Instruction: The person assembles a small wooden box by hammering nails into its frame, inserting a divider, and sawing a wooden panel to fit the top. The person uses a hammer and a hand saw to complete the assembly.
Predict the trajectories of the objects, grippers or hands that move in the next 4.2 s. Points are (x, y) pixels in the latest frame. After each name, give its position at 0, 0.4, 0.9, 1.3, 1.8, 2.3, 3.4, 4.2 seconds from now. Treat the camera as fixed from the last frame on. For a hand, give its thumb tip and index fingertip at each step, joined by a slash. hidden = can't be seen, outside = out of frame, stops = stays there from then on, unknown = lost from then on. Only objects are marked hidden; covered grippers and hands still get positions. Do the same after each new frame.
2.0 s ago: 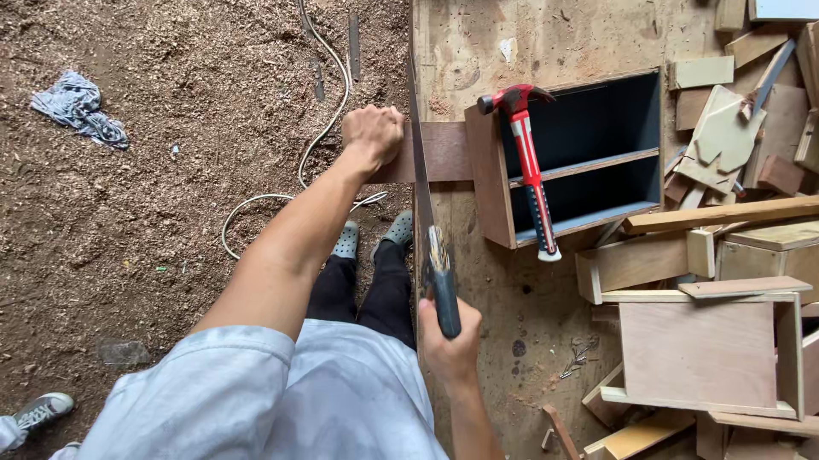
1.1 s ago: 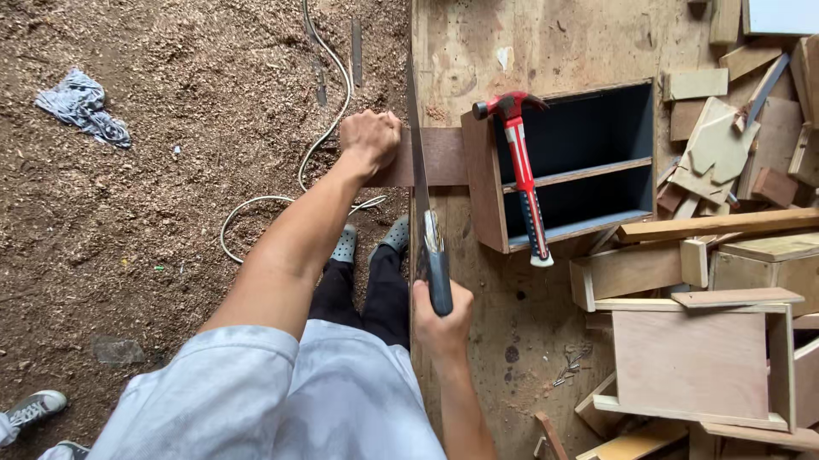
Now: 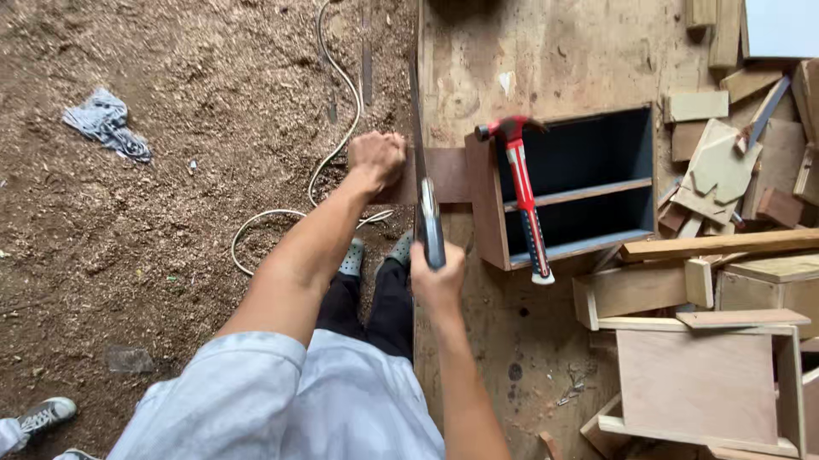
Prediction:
hand saw with black handle: (426, 189) (427, 168) (425, 175) (421, 170) (423, 166) (420, 161) (418, 153) (420, 242)
right hand: (415, 247)/(422, 271) (421, 231)/(426, 252) (415, 241)/(422, 264) (414, 239)/(421, 263) (418, 236)/(422, 256) (410, 233)/(416, 252) (413, 225)/(419, 247) (414, 314)/(419, 334)

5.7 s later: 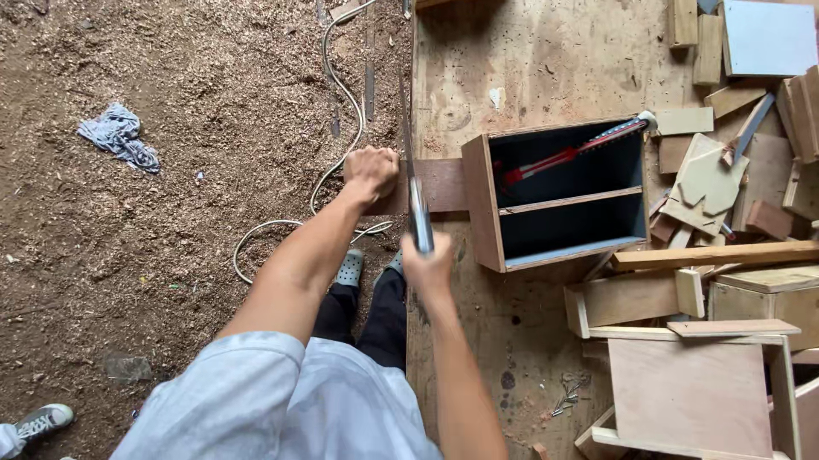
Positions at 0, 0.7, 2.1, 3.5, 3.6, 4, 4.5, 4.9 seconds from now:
hand saw with black handle: (415, 183) (414, 182) (426, 301) (419, 186) (416, 177) (424, 244) (420, 174) (419, 169)
left hand: (389, 152)/(379, 173) (388, 150)/(378, 175) (386, 147)/(375, 169) (388, 145)/(376, 168) (387, 145)/(377, 168) (393, 147)/(382, 168) (399, 150)/(381, 155) (368, 212)/(385, 148)
right hand: (407, 241)/(414, 262) (407, 245)/(415, 265) (415, 363)/(421, 385) (411, 251)/(418, 272) (410, 242)/(416, 262) (418, 300)/(422, 319) (414, 222)/(418, 239) (408, 216)/(418, 228)

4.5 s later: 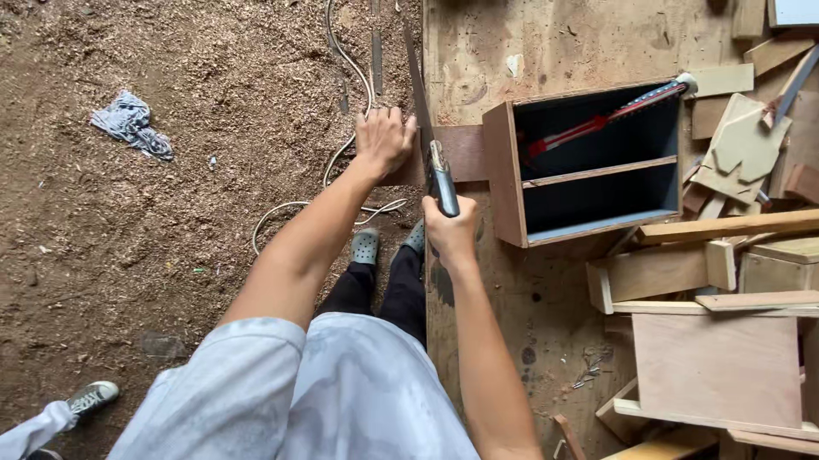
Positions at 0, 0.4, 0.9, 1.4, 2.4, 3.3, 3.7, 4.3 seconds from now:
hand saw with black handle: (433, 143) (431, 137) (428, 137) (430, 144) (430, 162) (423, 150) (448, 186) (428, 164)
left hand: (413, 117)/(395, 123) (383, 184)/(398, 115) (385, 182)/(401, 118) (390, 168)/(412, 126) (398, 200)/(408, 124) (391, 201)/(406, 131) stops
right hand: (426, 195)/(430, 212) (420, 189)/(430, 200) (419, 189)/(420, 202) (420, 189)/(425, 202) (439, 209)/(455, 194) (442, 186)/(461, 166) (472, 217)/(492, 193) (436, 217)/(456, 197)

